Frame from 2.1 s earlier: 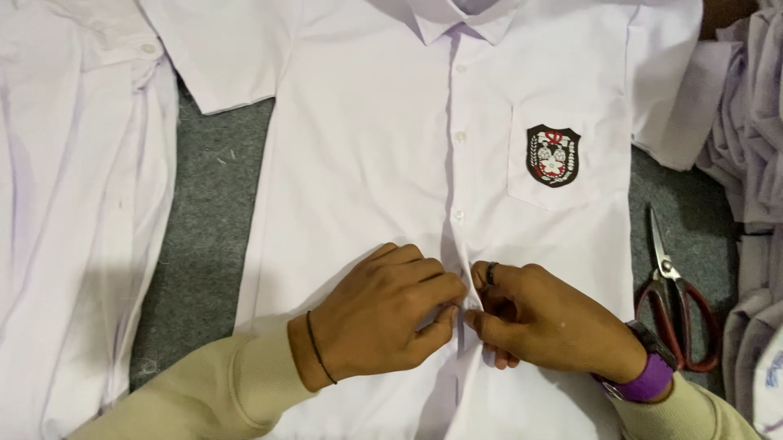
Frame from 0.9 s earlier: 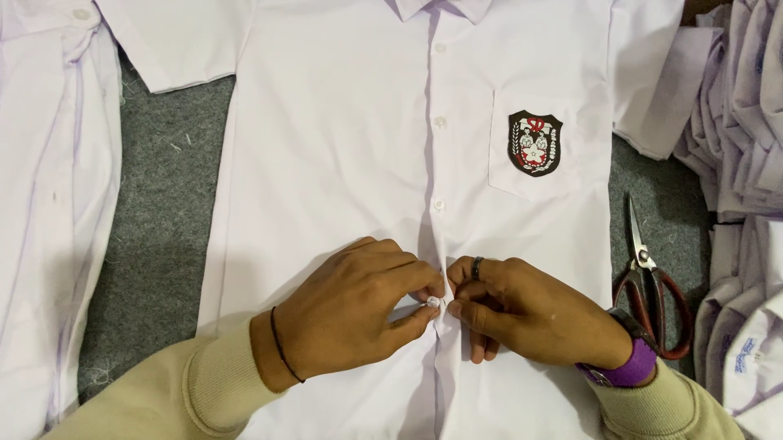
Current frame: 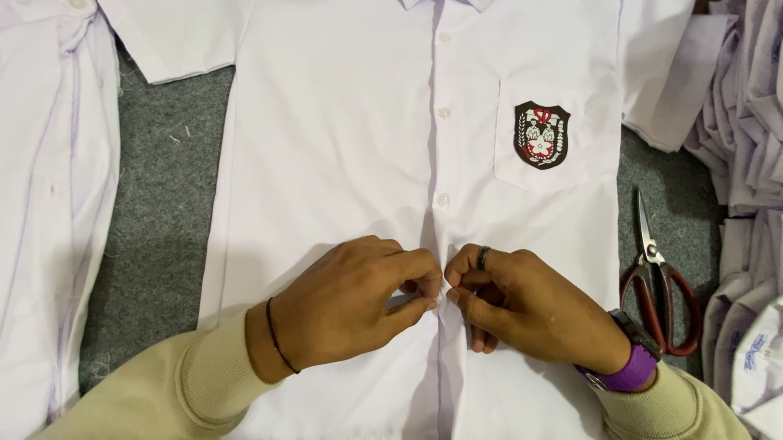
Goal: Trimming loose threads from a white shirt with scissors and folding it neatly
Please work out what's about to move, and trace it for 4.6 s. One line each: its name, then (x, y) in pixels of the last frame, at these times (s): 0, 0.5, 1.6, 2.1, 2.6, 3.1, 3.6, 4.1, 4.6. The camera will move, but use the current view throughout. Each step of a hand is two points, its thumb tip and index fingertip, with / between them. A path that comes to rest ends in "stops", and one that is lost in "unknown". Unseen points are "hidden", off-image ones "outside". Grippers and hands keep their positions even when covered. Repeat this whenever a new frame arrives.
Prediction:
white short-sleeved shirt with pocket crest: (443, 187) (443, 188) (439, 189) (441, 190) (439, 191) (439, 192) (439, 191) (443, 197) (435, 202)
left hand: (432, 300)/(426, 295) (429, 299)/(426, 293) (423, 290)/(424, 287) (423, 291)/(419, 269) (424, 294)/(411, 258) (422, 302)/(420, 262) (427, 360)/(416, 267) (391, 434)/(396, 429) outside
right hand: (458, 299)/(450, 298) (460, 300)/(455, 304) (443, 314)/(433, 298) (437, 314)/(442, 296) (436, 313)/(461, 315) (443, 302)/(441, 305) (441, 319)/(484, 313) (457, 323)/(480, 331) (442, 33)/outside

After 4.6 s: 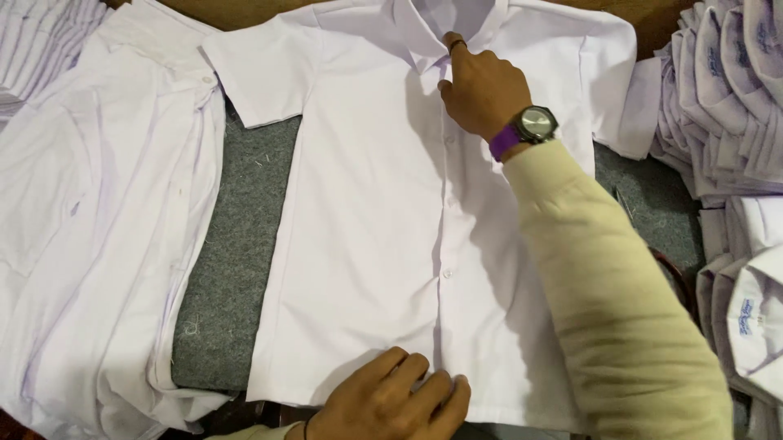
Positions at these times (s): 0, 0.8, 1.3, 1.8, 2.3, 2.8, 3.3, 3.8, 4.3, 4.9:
white short-sleeved shirt with pocket crest: (448, 193) (450, 205) (445, 209) (443, 200) (440, 197) (445, 196) (450, 190) stops
right hand: (449, 86)/(456, 44) (458, 67)/(456, 51) (456, 65)/(451, 49) (457, 60)/(453, 29) (448, 52)/(451, 39) (446, 55)/(452, 37) (444, 211)/(443, 143) (438, 247)/(443, 152) (476, 182)/(464, 157) (471, 183)/(462, 159)

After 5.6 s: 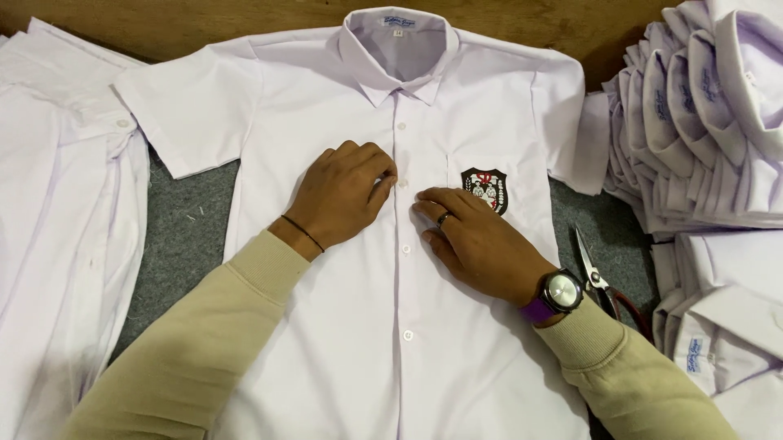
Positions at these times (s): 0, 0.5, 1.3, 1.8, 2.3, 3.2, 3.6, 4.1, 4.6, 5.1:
scissors with dark red handles: (598, 285) (597, 283) (581, 267) (461, 213) (455, 209) (471, 207) (464, 209) (461, 209) stops
right hand: (428, 234)/(416, 209) (586, 317)/(594, 293) (571, 312)/(612, 276) (467, 238)/(471, 203) (459, 233)/(471, 207) (475, 234)/(487, 197) (470, 236)/(487, 211) (465, 234)/(473, 205) stops

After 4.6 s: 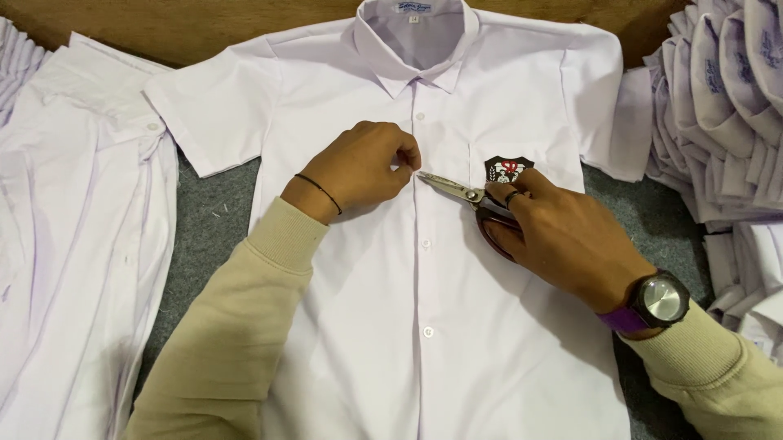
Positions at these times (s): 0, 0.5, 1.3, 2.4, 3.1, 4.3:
left hand: (399, 167)/(414, 173) (406, 172)/(413, 180) (417, 163)/(419, 176) stops

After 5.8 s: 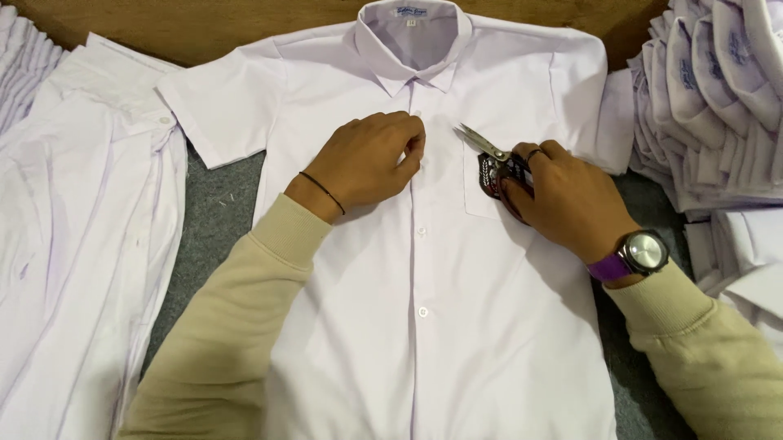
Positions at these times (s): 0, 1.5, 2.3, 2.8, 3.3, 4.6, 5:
scissors with dark red handles: (504, 160) (607, 264) stops
left hand: (414, 153)/(411, 158) outside outside outside/(452, 423) outside/(433, 436) (360, 409)/(337, 318) (321, 106)/(316, 66)
right hand: (506, 182)/(518, 149) (431, 351)/(425, 357) (405, 230)/(399, 181) (400, 230)/(397, 179) (404, 222)/(403, 179) (293, 131)/(303, 97) (318, 125)/(310, 96)

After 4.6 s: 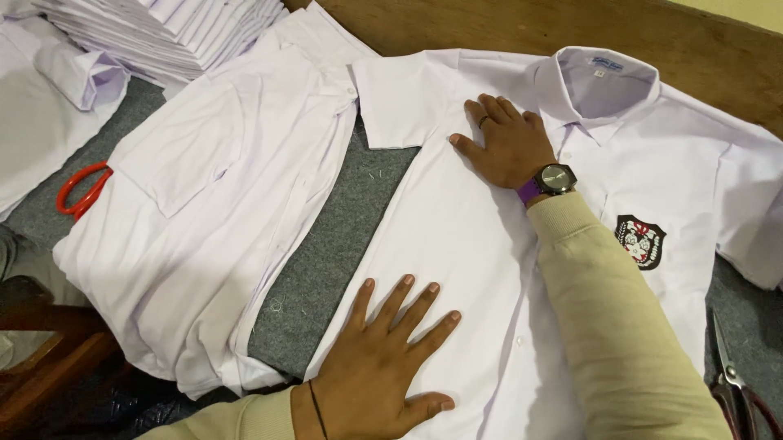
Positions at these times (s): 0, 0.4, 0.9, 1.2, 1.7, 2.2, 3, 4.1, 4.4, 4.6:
left hand: (455, 404)/(458, 316) (487, 122)/(494, 86) (458, 98)/(444, 69) (486, 159)/(480, 127) (488, 262)/(483, 209) (372, 366)/(367, 296) outside/(372, 356) (351, 279)/(347, 278) (340, 269)/(340, 272) (328, 273)/(330, 282)
right hand: (456, 136)/(470, 109) (471, 137)/(471, 109) (487, 122)/(498, 99) (490, 122)/(497, 100) (490, 119)/(498, 100) (494, 122)/(498, 99) (494, 125)/(497, 110) (381, 266)/(370, 255) stops

